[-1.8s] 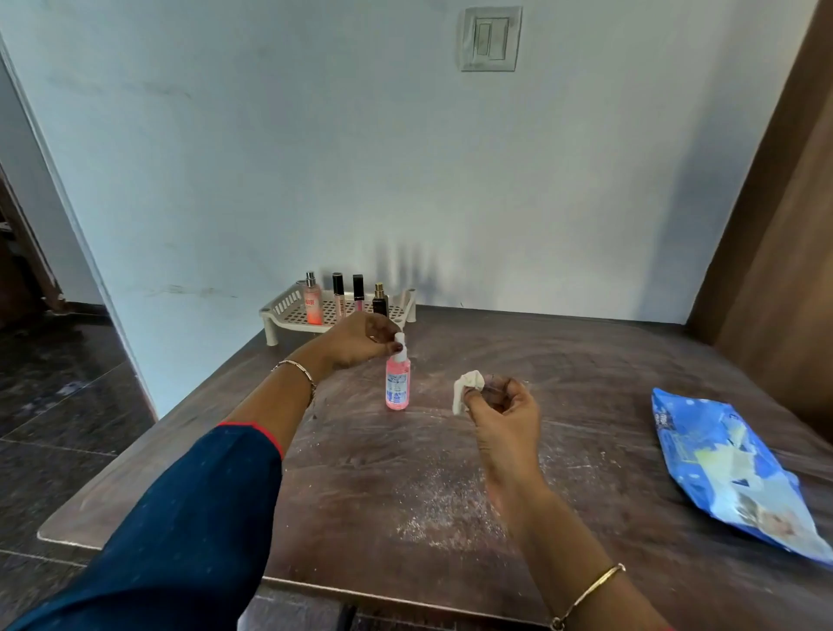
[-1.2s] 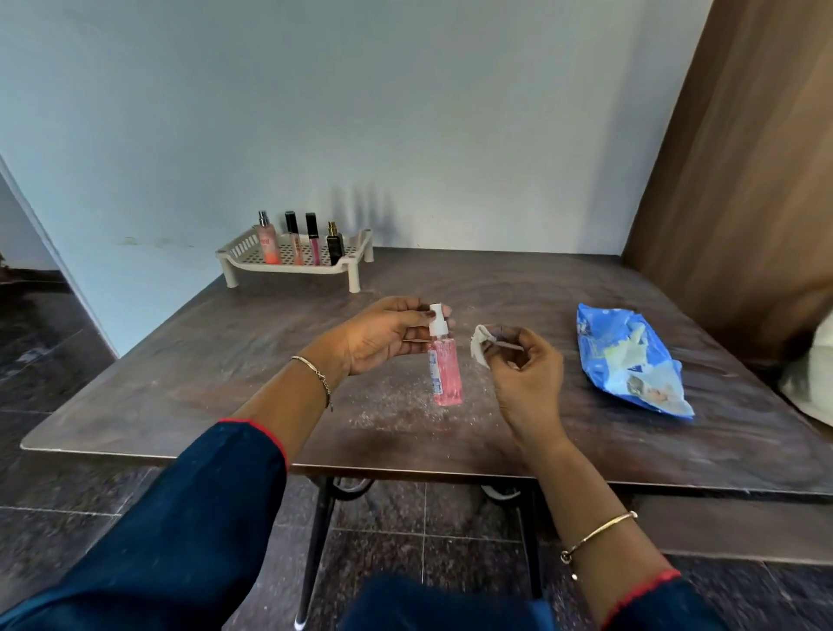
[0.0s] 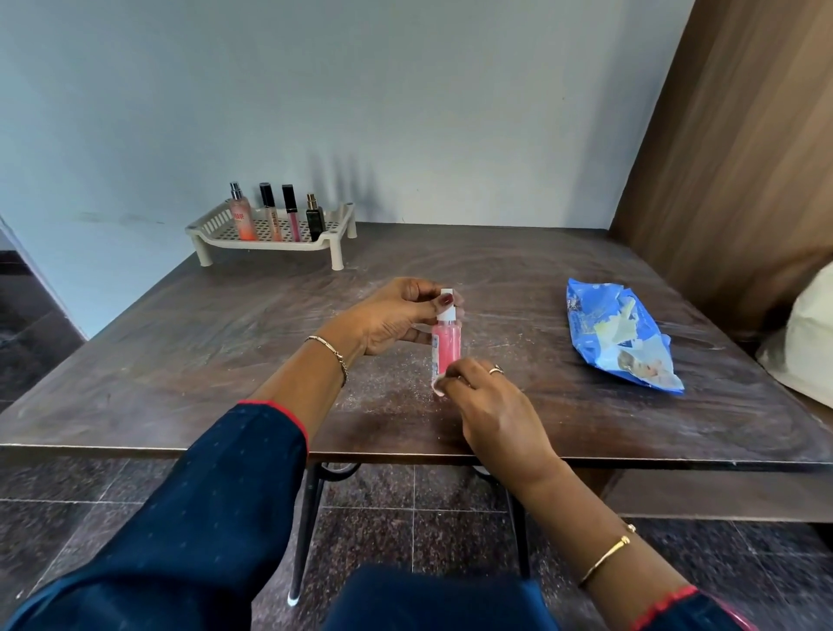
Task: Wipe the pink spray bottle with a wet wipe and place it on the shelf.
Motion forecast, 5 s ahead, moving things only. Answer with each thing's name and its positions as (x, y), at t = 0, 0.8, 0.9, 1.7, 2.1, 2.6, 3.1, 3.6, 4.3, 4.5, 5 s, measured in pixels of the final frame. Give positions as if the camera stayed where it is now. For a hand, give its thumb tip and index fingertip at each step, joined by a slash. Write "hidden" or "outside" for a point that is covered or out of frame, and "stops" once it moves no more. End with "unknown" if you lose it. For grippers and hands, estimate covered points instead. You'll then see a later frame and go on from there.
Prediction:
pink spray bottle: (446, 345) (436, 343) (436, 345) (433, 342) (433, 345) (426, 343) (422, 347) (413, 343) (405, 347) stops
white wet wipe: (440, 386) (438, 381) (437, 391) (436, 374) (434, 345) (427, 381) (418, 332) (412, 386) (422, 339) (416, 338) (401, 336)
left hand: (452, 300)/(461, 301) (435, 301)/(449, 299) (433, 300)/(448, 298) (436, 302)/(443, 297) (437, 304)/(446, 297) (424, 307)/(433, 293) (422, 307)/(432, 294) (420, 307)/(427, 295) (402, 312)/(412, 296) (406, 308)/(415, 293) (398, 311)/(409, 295)
right hand: (459, 399)/(445, 390) (453, 384)/(437, 379) (452, 394)/(436, 389) (450, 379)/(435, 375) (447, 355)/(433, 347) (441, 381)/(422, 378) (433, 340)/(419, 330) (432, 388)/(410, 383) (431, 342)/(422, 324) (404, 354)/(396, 337) (418, 346)/(402, 324)

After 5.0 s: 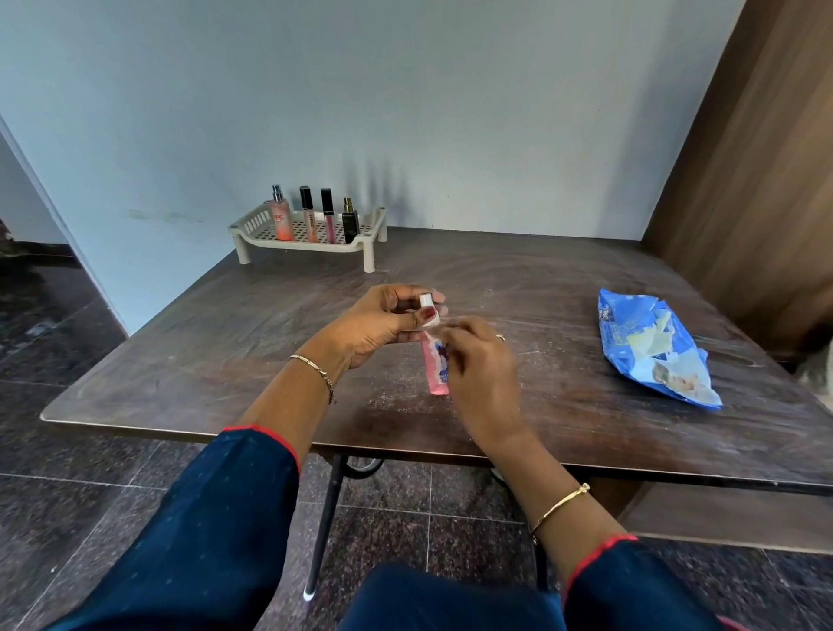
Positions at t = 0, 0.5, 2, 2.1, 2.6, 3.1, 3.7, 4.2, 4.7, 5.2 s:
pink spray bottle: (433, 350) (427, 349) (425, 349) (424, 347) (416, 338) (406, 336) (410, 341) (414, 348) stops
white wet wipe: (436, 338) (441, 381) (438, 379) (431, 370) (420, 329) (416, 371) (433, 370) (420, 372) (406, 372) (431, 356)
left hand: (434, 313)/(444, 299) (422, 316)/(433, 300) (427, 311)/(427, 304) (426, 309)/(427, 301) (419, 301)/(423, 292) (402, 303)/(407, 299) (407, 306)/(416, 299) (409, 314)/(421, 304) (414, 311)/(427, 303) (425, 311)/(424, 303)
right hand: (452, 348)/(437, 327) (459, 390)/(438, 383) (450, 389)/(433, 382) (446, 377)/(429, 371) (438, 335)/(421, 328) (429, 376)/(415, 363) (442, 369)/(424, 362) (434, 384)/(422, 372) (420, 389)/(408, 378) (440, 360)/(432, 347)

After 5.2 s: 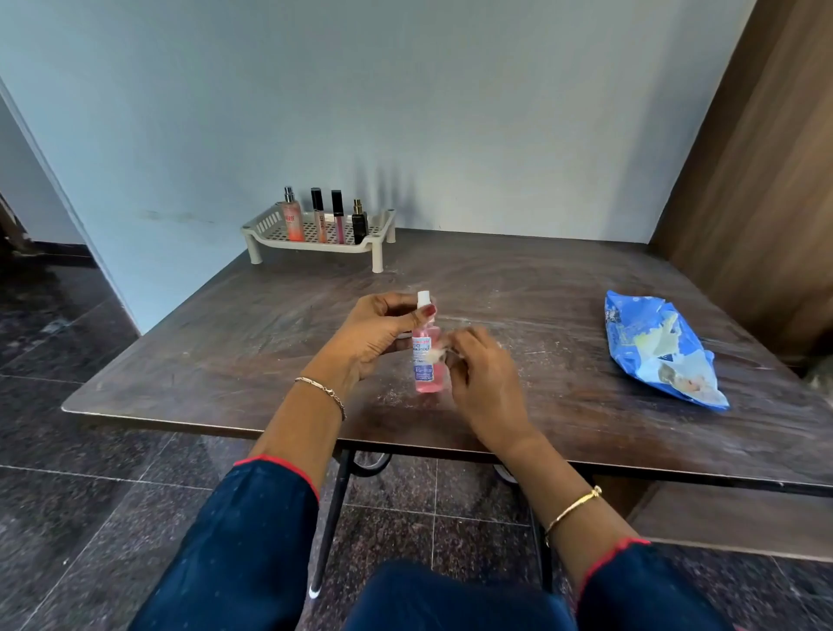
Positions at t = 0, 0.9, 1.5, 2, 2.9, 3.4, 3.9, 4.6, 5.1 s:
pink spray bottle: (426, 346) (442, 339) (433, 332) (433, 320) (452, 297) (456, 312) (453, 331) (462, 319) (445, 316)
white wet wipe: (439, 354) (447, 336) (453, 360) (472, 337) (474, 349) (466, 299) (473, 303) (484, 310) (463, 296)
left hand: (434, 310)/(433, 303) (441, 297)/(447, 295) (422, 295)/(431, 289) (412, 285)/(418, 278) (466, 306)/(465, 290) (472, 318)/(466, 299) (453, 346)/(450, 323) (442, 314)/(471, 322) (425, 299)/(467, 321)
right hand: (448, 358)/(440, 345) (463, 339)/(446, 329) (472, 362)/(454, 349) (469, 348)/(472, 332) (462, 342)/(472, 344) (478, 317)/(464, 289) (461, 335)/(453, 321) (486, 310)/(484, 293) (465, 298)/(458, 289)

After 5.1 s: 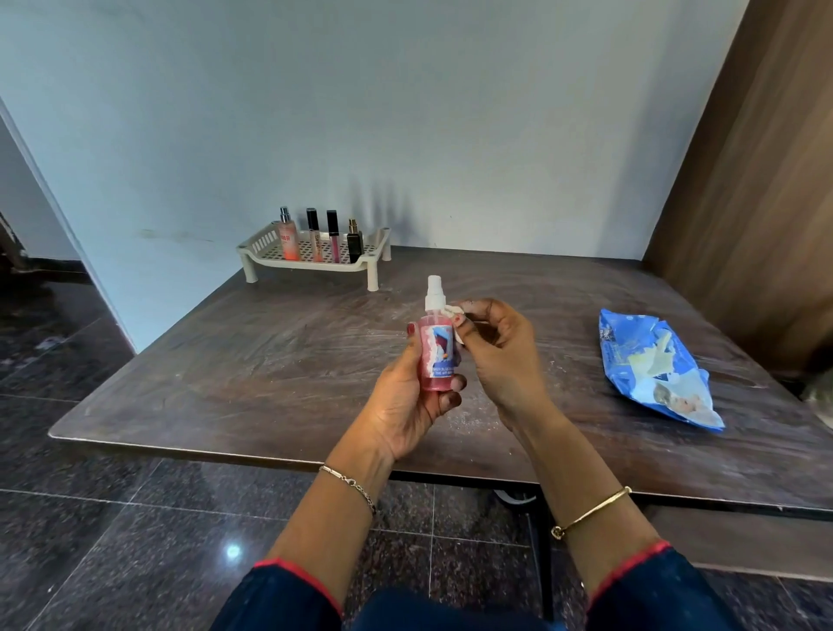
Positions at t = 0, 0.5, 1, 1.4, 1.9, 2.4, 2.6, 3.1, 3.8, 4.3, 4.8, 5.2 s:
pink spray bottle: (437, 338) (426, 343) (419, 345) (419, 335) (410, 341) (431, 343) (418, 343) (425, 340) (423, 343) (425, 342) (436, 344) (425, 349)
white wet wipe: (456, 319) (420, 367) (430, 346) (440, 341) (421, 373) (441, 325) (419, 367) (421, 358) (432, 343) (427, 326) (444, 335) (439, 346)
left hand: (418, 322)/(460, 343) (413, 321)/(450, 339) (399, 321)/(439, 327) (396, 309)/(437, 316) (390, 316)/(424, 326) (422, 321)/(450, 313) (405, 321)/(434, 321) (415, 317)/(444, 322) (417, 316)/(443, 322) (402, 318)/(447, 325) (433, 338)/(454, 332) (415, 324)/(452, 333)
right hand: (458, 321)/(451, 311) (434, 383)/(422, 363) (448, 355)/(431, 340) (453, 345)/(439, 337) (446, 377)/(423, 364) (461, 334)/(442, 317) (444, 374)/(421, 359) (440, 364)/(422, 355) (450, 354)/(426, 335) (453, 340)/(426, 319) (460, 338)/(444, 323) (449, 342)/(438, 333)

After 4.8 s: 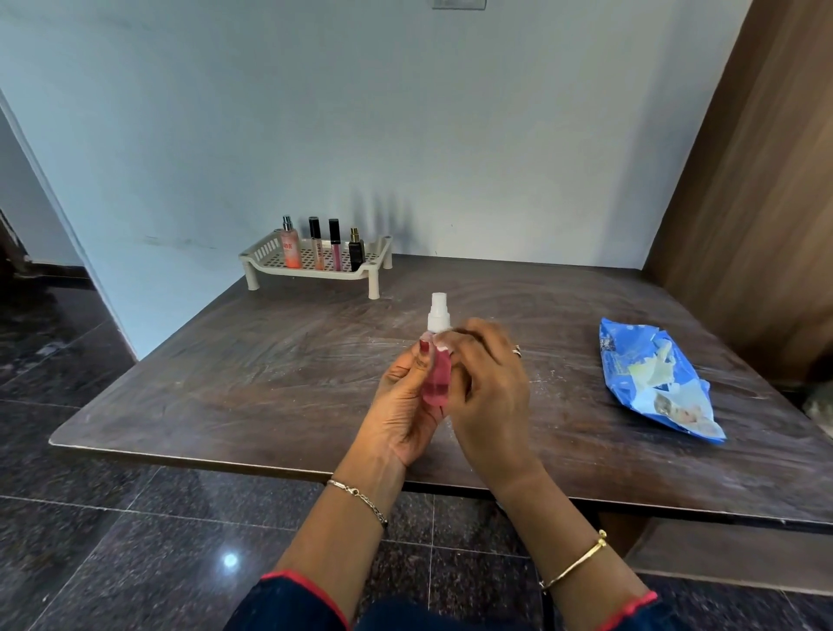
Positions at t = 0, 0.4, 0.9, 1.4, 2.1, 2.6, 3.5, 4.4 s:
pink spray bottle: (436, 354) (425, 358) (421, 351) (413, 352) (429, 363) (408, 360) (420, 352) (433, 356)
white wet wipe: (444, 345) (440, 356) (441, 340) (425, 394) (443, 345) (445, 383) (460, 381) (441, 354)
left hand: (433, 347)/(454, 341) (416, 333)/(453, 342) (396, 326)/(448, 332) (394, 330)/(433, 341) (419, 330)/(455, 339) (384, 331)/(427, 340) (417, 333)/(430, 330) (428, 337)/(445, 337)
right hand: (460, 348)/(444, 332) (449, 351)/(439, 343) (445, 348)/(440, 334) (450, 404)/(426, 388) (454, 349)/(441, 331) (457, 389)/(441, 373) (452, 387)/(464, 379) (456, 359)/(438, 344)

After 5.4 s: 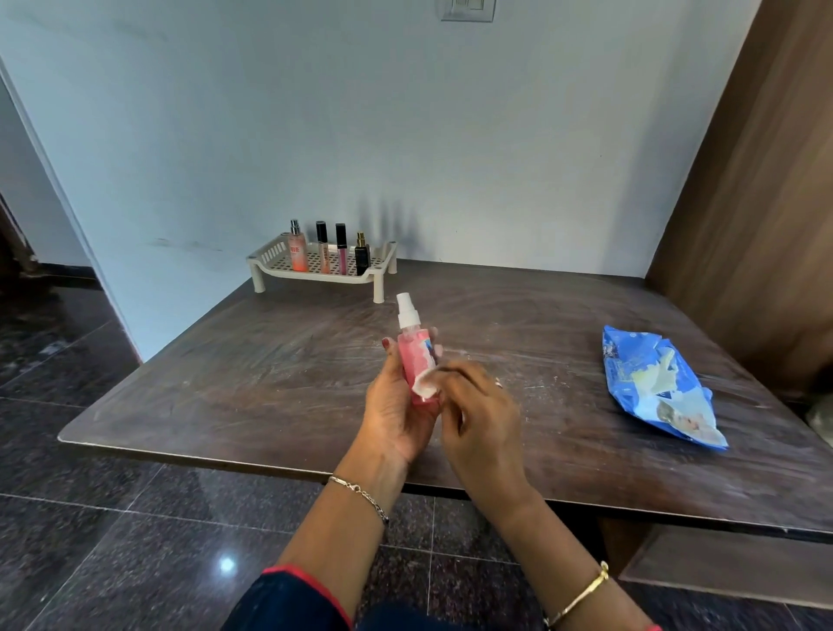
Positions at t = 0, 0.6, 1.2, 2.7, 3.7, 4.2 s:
pink spray bottle: (416, 353) (432, 358) (442, 364) (428, 350) (414, 356) (411, 354)
white wet wipe: (426, 383) (434, 322) (450, 330) (419, 362) (428, 382) (448, 381)
left hand: (395, 335)/(436, 337) (422, 331)/(453, 353) (437, 327)/(462, 359) (411, 324)/(450, 335) (389, 331)/(420, 337) (394, 335)/(412, 334)
right hand: (446, 388)/(424, 379) (453, 323)/(439, 316) (460, 320)/(446, 311) (435, 367)/(421, 353) (451, 386)/(440, 371) (443, 383)/(447, 371)

